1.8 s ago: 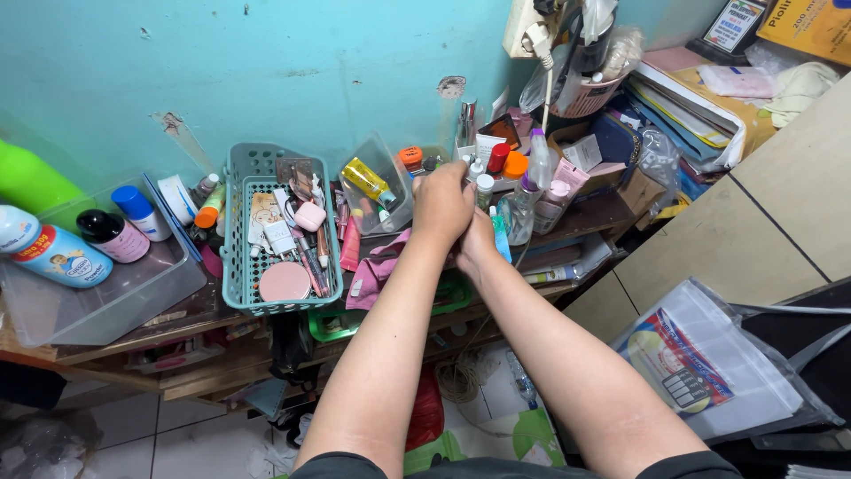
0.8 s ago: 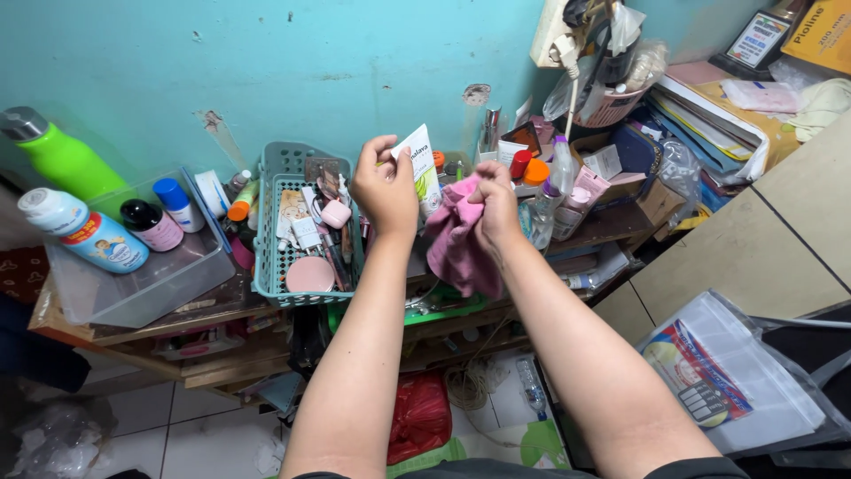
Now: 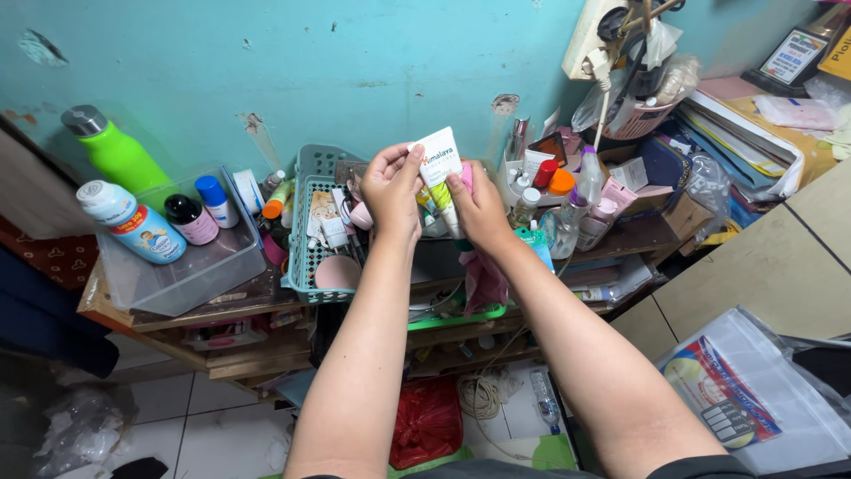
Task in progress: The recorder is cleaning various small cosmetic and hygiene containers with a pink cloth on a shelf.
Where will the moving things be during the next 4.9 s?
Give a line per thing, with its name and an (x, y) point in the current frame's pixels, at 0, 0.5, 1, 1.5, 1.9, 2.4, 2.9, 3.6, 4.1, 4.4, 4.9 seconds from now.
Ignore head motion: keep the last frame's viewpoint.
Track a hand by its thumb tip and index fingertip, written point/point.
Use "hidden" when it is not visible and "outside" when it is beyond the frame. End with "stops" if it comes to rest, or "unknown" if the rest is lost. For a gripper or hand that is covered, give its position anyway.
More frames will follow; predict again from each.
pink cloth: (480, 263) (467, 264) (420, 197) (410, 172) (396, 170) (395, 171) (397, 159) (396, 158) (434, 228) (434, 223) (448, 218)
white Himalaya face wash tube: (443, 180) (434, 169) (409, 154) (411, 198) (396, 161) (394, 168) (397, 188) (396, 186) (412, 197) (413, 203) (418, 194)
left hand: (417, 149)/(410, 144) (419, 179)/(434, 169) (399, 170)/(418, 173) (393, 178)/(414, 170) (380, 174)/(402, 169) (376, 170)/(399, 167) (379, 170)/(400, 175) (377, 167)/(398, 169) (397, 171)/(412, 179) (398, 163)/(409, 172) (407, 167)/(413, 179)
right hand: (451, 174)/(452, 167) (467, 156)/(467, 155) (418, 209)/(417, 166) (410, 174)/(405, 140) (398, 186)/(392, 150) (395, 185)/(389, 151) (395, 172)/(392, 139) (391, 164)/(390, 131) (406, 129)/(415, 135) (388, 133)/(393, 131) (411, 108)/(422, 137)

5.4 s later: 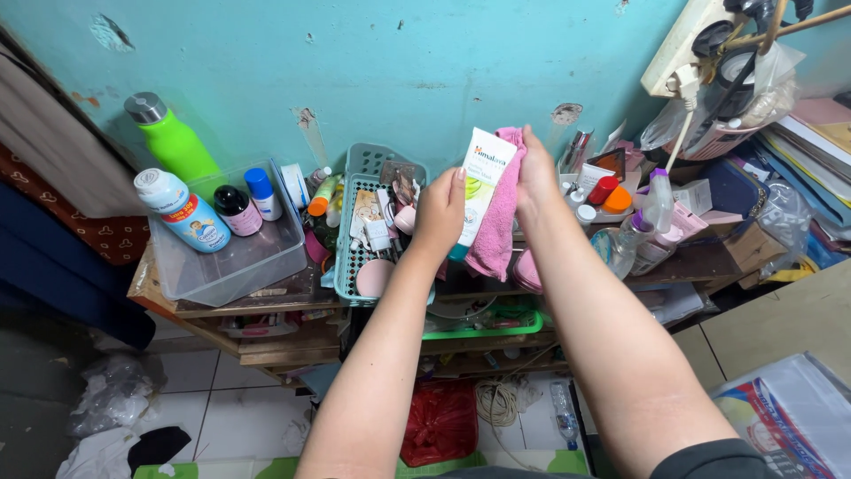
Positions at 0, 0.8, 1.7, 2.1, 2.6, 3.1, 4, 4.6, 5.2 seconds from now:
pink cloth: (499, 220) (479, 250) (477, 279) (470, 203) (479, 250) (470, 218) (486, 231) stops
white Himalaya face wash tube: (480, 186) (469, 166) (457, 159) (444, 148) (454, 172) (446, 170) (460, 179) stops
left hand: (462, 170)/(469, 178) (447, 155)/(455, 167) (437, 155)/(447, 158) (426, 152)/(437, 159) (438, 166)/(451, 173) (432, 166)/(442, 170) (438, 164)/(455, 171) (445, 164)/(456, 173) (438, 169)/(451, 174)
right hand: (526, 125)/(502, 133) (504, 147)/(465, 144) (487, 173)/(479, 202) (469, 193)/(474, 165) (476, 160)/(472, 148) (472, 192)/(469, 177) (501, 144)/(474, 146) (478, 154)/(469, 155) (487, 152)/(472, 148)

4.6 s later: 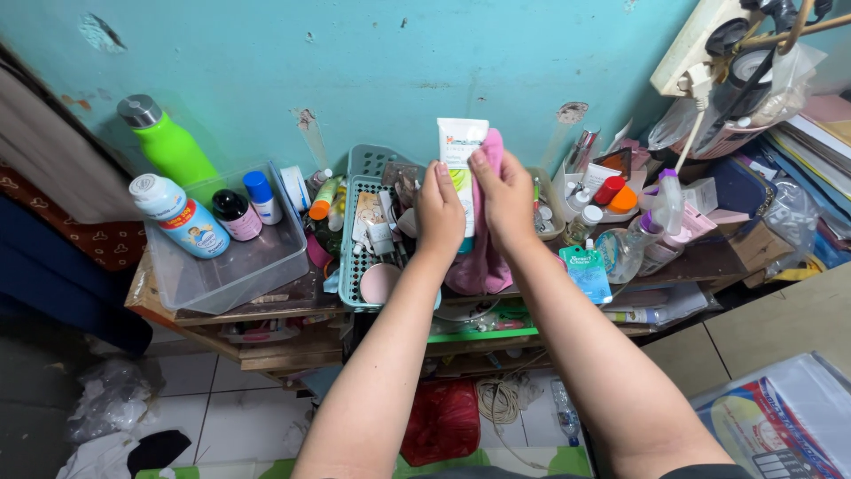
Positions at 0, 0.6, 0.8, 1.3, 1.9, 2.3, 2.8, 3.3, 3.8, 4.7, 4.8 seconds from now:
pink cloth: (481, 239) (483, 234) (481, 238) (495, 249) (481, 240) (468, 286) (480, 293) (470, 271) (455, 248) (335, 248) (330, 250)
white Himalaya face wash tube: (460, 173) (458, 178) (456, 179) (471, 186) (458, 173) (453, 165) (481, 156) (462, 173) (395, 159) (226, 192) (228, 192)
left hand: (444, 164)/(455, 174) (437, 170)/(450, 174) (436, 169)/(448, 175) (456, 174)/(466, 188) (439, 173)/(444, 174) (440, 179)/(447, 162) (484, 185)/(470, 154) (490, 189)/(455, 162) (424, 176)/(392, 165) (262, 213)/(217, 201) (257, 212)/(216, 205)
right hand: (478, 154)/(469, 155) (487, 152)/(471, 148) (481, 162)/(468, 159) (505, 137)/(483, 144) (477, 189)/(466, 173) (492, 194)/(474, 220) (494, 192)/(479, 220) (489, 201)/(472, 199) (472, 172)/(450, 190) (243, 200)/(249, 186) (240, 201)/(249, 187)

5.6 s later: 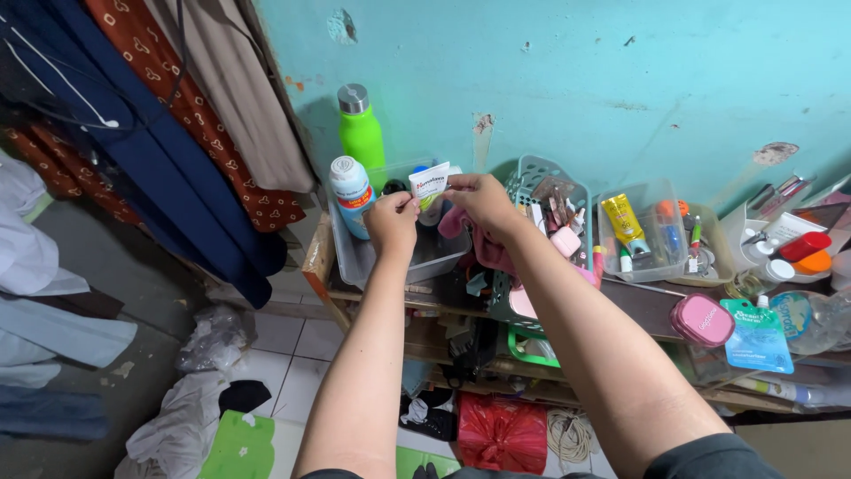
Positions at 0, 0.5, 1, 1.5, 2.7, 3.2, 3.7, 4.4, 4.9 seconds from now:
pink cloth: (485, 246) (485, 246) (484, 246) (498, 247) (705, 245) (738, 303) (759, 310) (704, 360) (732, 374)
left hand: (416, 200)/(414, 199) (419, 202)/(415, 202) (421, 204)/(416, 204) (420, 198)/(409, 195) (660, 228)/(659, 221) (697, 237)/(696, 240) (691, 241)/(694, 236) (793, 279)/(793, 273) (803, 305)/(783, 278)
right hand: (446, 193)/(438, 190) (448, 198)/(445, 192) (450, 195)/(446, 186) (468, 180)/(473, 183) (757, 210)/(738, 204) (817, 238)/(817, 233) (839, 269)/(848, 247) (735, 302)/(736, 305) (762, 308)/(745, 299)

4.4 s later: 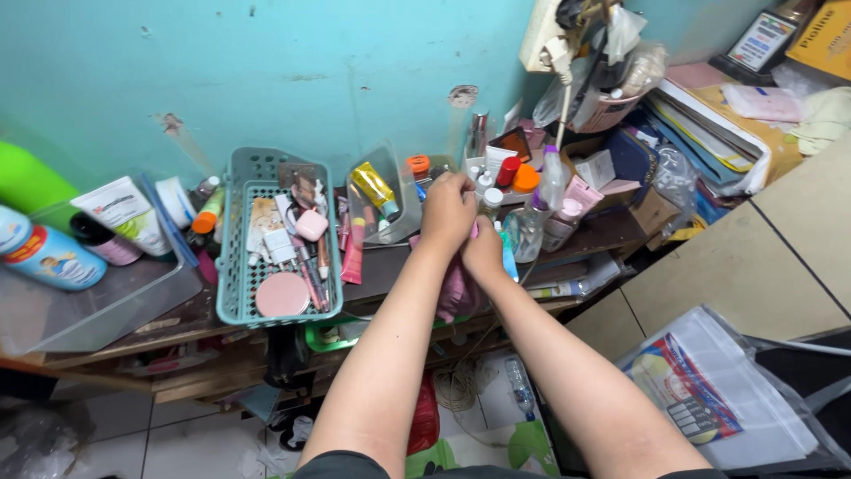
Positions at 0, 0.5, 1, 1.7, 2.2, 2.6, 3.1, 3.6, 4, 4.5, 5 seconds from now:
pink cloth: (455, 282) (466, 287) (459, 270) (460, 216) (437, 238) (438, 240) (439, 230) (444, 153) (441, 137) (436, 210) (428, 202)
small clear oil bottle with white cap: (489, 206) (484, 201) (472, 199) (448, 181) (437, 175) (448, 170) (438, 162) (445, 137) (437, 181) (430, 165) (423, 149)
left hand: (469, 193)/(469, 187) (494, 210)/(478, 192) (478, 200)/(469, 183) (436, 148)/(441, 147) (413, 144)/(424, 138) (431, 147)/(428, 133) (429, 161)/(435, 146) (434, 164)/(431, 135) (430, 163)/(425, 138) (434, 178)/(425, 149) (417, 162)/(413, 131)
right hand: (460, 224)/(466, 225) (468, 224)/(462, 219) (472, 227)/(470, 218) (494, 179)/(484, 157) (443, 173)/(431, 156) (452, 167)/(446, 147) (453, 174)/(456, 161) (429, 182)/(432, 165) (432, 158)/(434, 145) (431, 140)/(434, 129) (424, 144)/(431, 116)

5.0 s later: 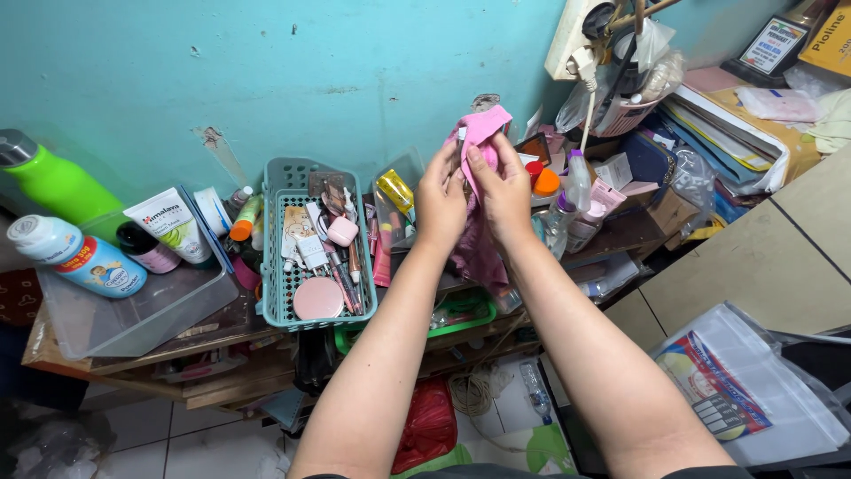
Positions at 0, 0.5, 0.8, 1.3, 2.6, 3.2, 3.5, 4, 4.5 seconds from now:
pink cloth: (476, 206) (470, 217) (462, 224) (457, 229) (440, 241) (361, 258) (307, 282) (287, 287) (321, 256)
small clear oil bottle with white cap: (459, 157) (448, 157) (437, 160) (429, 155) (385, 178) (259, 202) (195, 238) (144, 274) (157, 274)
left hand: (461, 169)/(457, 139) (458, 159)/(456, 143) (448, 161)/(439, 145) (436, 161)/(425, 144) (388, 178)/(382, 164) (252, 201)/(239, 185) (187, 234)/(172, 217) (141, 272)/(125, 267) (159, 274)/(145, 267)
right hand: (473, 150)/(478, 124) (478, 157)/(467, 149) (469, 169)/(454, 162) (461, 184)/(461, 188) (429, 175)/(438, 187) (292, 196)/(298, 190) (212, 230)/(215, 213) (168, 270)/(150, 255) (190, 264)/(165, 261)

